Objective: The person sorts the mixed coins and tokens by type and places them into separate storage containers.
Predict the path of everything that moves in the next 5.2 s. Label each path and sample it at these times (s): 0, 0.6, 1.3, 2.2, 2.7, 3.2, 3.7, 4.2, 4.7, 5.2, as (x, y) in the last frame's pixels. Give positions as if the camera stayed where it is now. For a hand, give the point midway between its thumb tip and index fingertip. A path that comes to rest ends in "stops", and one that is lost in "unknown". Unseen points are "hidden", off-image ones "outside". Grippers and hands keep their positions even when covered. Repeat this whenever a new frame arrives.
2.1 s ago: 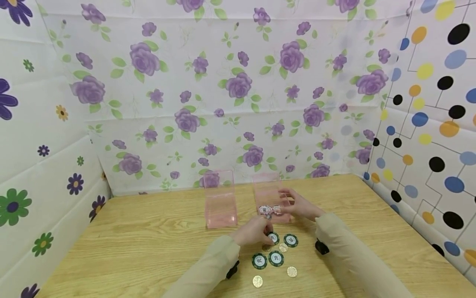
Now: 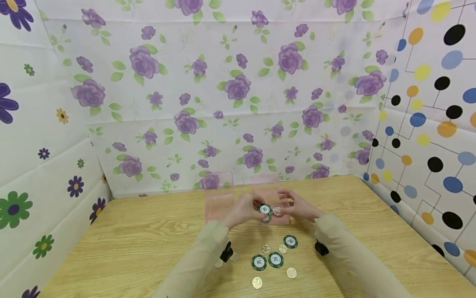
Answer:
green and white poker chip: (265, 209) (266, 203) (267, 201) (271, 217) stops
left hand: (263, 210) (264, 203) (265, 200) (268, 208) (260, 227) (255, 237) (253, 251) (256, 256) stops

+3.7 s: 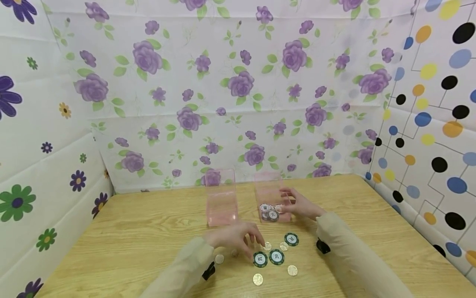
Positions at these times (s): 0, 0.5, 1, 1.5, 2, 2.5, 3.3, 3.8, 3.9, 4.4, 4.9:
green and white poker chip: (260, 259) (260, 259) (260, 259) (260, 259) (260, 257) (260, 255) (261, 239) (260, 219) (260, 215) (263, 200) (264, 200)
left hand: (255, 248) (257, 254) (258, 255) (258, 254) (257, 254) (256, 254) (257, 238) (257, 218) (257, 214) (260, 201) (262, 201)

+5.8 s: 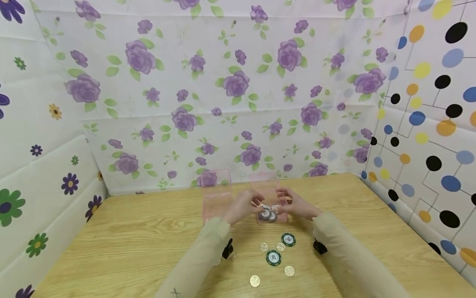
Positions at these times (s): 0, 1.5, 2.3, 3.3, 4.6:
left hand: (261, 204) (283, 228) (285, 238) stops

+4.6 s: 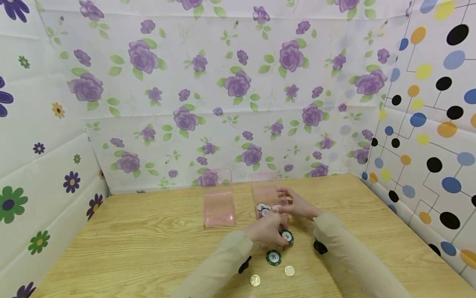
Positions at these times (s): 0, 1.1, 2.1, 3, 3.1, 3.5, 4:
green and white poker chip: (286, 237) (275, 215) (265, 201) (269, 215) stops
left hand: (284, 235) (272, 216) (263, 202) (265, 197) (266, 198) (272, 208) (269, 225)

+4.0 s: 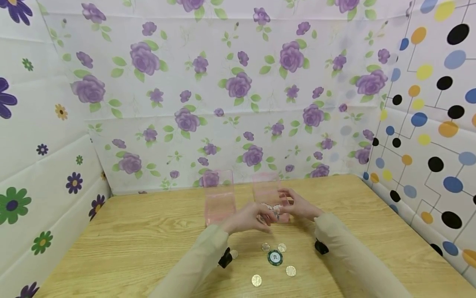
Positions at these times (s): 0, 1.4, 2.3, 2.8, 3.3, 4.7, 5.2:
green and white poker chip: (275, 257) (275, 257) (276, 257) (276, 259) (276, 258) (274, 236) (269, 221)
left hand: (270, 225) (270, 251) (273, 253) (273, 255) (273, 255) (272, 234) (268, 220)

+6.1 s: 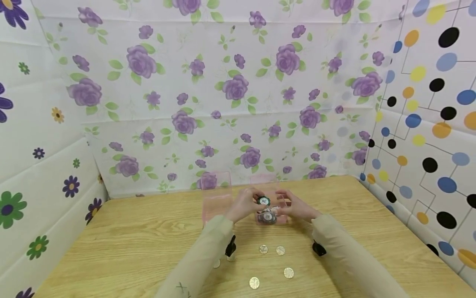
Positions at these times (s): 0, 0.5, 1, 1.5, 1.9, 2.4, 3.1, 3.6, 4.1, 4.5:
green and white poker chip: (264, 201) (266, 201) (269, 214) stops
left hand: (263, 202) (264, 201) (261, 195) (250, 196) (236, 199) (215, 199) (204, 205) stops

